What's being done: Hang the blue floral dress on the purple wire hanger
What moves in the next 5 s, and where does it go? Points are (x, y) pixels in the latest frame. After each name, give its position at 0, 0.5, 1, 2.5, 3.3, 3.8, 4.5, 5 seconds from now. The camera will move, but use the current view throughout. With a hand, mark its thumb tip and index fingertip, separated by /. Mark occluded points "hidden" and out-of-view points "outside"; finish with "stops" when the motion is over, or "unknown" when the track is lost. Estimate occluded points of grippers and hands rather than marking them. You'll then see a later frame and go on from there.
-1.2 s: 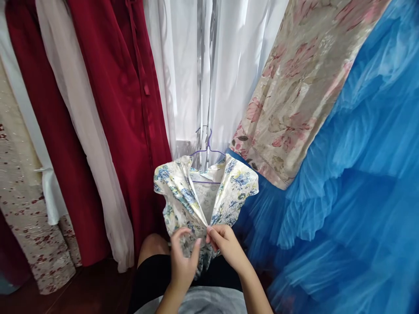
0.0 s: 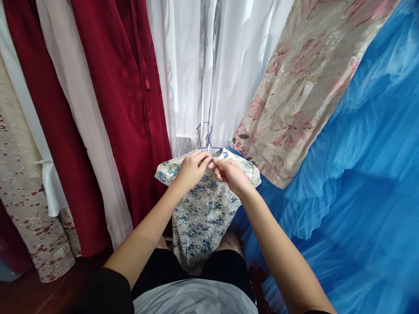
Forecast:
blue floral dress: (204, 208) (199, 198) (228, 212) (195, 201) (213, 198) (202, 205) hidden hidden
left hand: (210, 158)/(214, 159) (158, 163)/(157, 165) (205, 195)/(206, 196) (178, 165)/(178, 167) (177, 158)/(176, 159) (161, 167)/(162, 166) unknown
right hand: (212, 159)/(209, 168) (199, 187)/(199, 198) (251, 210)/(248, 209) (223, 179)/(219, 180) (249, 160)/(244, 165) (244, 167)/(236, 173) (292, 243)/(245, 230) (256, 245)/(239, 240)

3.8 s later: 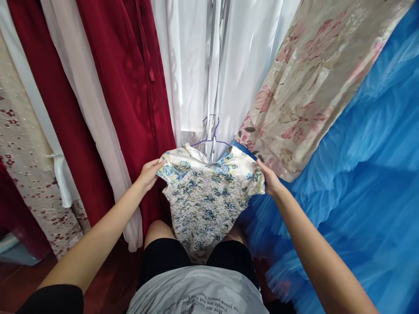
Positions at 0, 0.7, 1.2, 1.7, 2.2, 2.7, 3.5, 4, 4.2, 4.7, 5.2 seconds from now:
blue floral dress: (208, 196) hidden hidden (194, 195) (198, 192) (198, 189) (199, 187) (210, 194) (207, 189) (205, 211) (213, 236)
purple wire hanger: (213, 145) hidden hidden (205, 150) stops
right hand: (251, 159)/(242, 165) (302, 232)/(254, 220) (262, 235)/(246, 230) (213, 202)/(213, 210) (216, 204)/(221, 216) (211, 210)/(214, 220) (207, 143)/(207, 150) (215, 151)/(219, 159) (207, 170)/(212, 177) (223, 200)/(224, 211) unknown

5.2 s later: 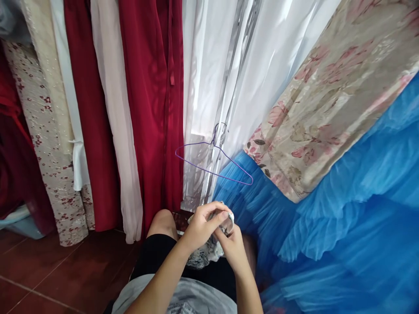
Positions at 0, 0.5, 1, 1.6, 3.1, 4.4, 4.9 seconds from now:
blue floral dress: (208, 246) (225, 272) (246, 277) (227, 209) (204, 197) (212, 195) (145, 218)
purple wire hanger: (213, 160) (213, 160) (213, 160) (213, 160) (212, 149) (213, 148) (165, 156)
left hand: (225, 211)/(229, 211) (223, 277)/(237, 246) (219, 260)/(206, 252) (205, 199)/(195, 198) (169, 155)/(175, 154) (193, 145)/(190, 148) (195, 132)/(197, 152)

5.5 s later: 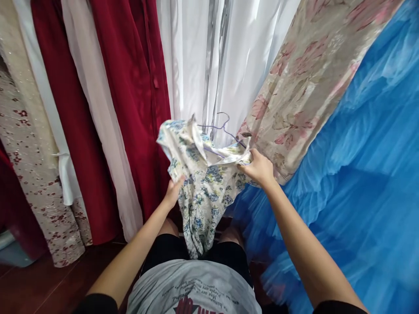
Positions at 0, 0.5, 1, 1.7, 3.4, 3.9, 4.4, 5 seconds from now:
blue floral dress: (204, 181) (206, 197) (208, 194) (207, 191) (234, 232) (200, 214) (196, 202) (196, 200)
purple wire hanger: (221, 138) (214, 154) stops
left hand: (182, 174)/(185, 169) (196, 210)/(194, 202) (202, 210)/(197, 203) (213, 204)/(214, 206) (224, 204)/(230, 221) (174, 193)/(171, 190) (168, 173)/(169, 171) (171, 162)/(170, 162)
right hand: (239, 165)/(247, 154) (229, 188)/(231, 191) (211, 203)/(210, 213) (216, 150)/(214, 156) (243, 202)/(227, 211) (228, 196)/(225, 193) (226, 175)/(223, 170) (227, 180)/(223, 178)

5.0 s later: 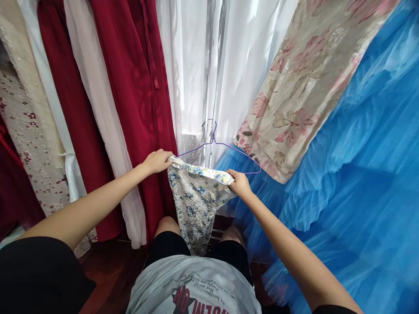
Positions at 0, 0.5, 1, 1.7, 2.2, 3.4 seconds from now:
blue floral dress: (196, 199) (199, 198) (209, 197) (213, 193) (209, 190) (204, 191)
purple wire hanger: (215, 154) (215, 151) (214, 151) (212, 148) (212, 144) (212, 140)
left hand: (171, 161)/(170, 162) (195, 153)/(195, 153) (190, 154)/(185, 153) (184, 157)/(189, 149) (185, 149)/(180, 151) (163, 171)/(159, 156)
right hand: (227, 180)/(223, 177) (239, 175)/(251, 156) (243, 169)/(249, 159) (260, 153)/(244, 165) unknown

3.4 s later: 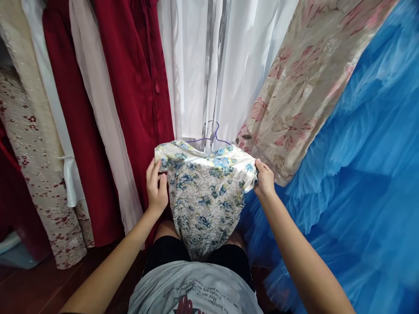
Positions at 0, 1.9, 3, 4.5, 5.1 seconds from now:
blue floral dress: (206, 194) (196, 196) (199, 191) (204, 198) (197, 189)
purple wire hanger: (213, 143) (207, 151) stops
left hand: (164, 173)/(160, 158) (184, 206)/(189, 202) (209, 211)/(215, 209) (203, 157)/(206, 141) (188, 142)/(182, 130)
right hand: (256, 156)/(254, 162) (199, 200)/(199, 209) (213, 213)/(215, 215) (203, 155)/(204, 163) (202, 176)/(204, 181)

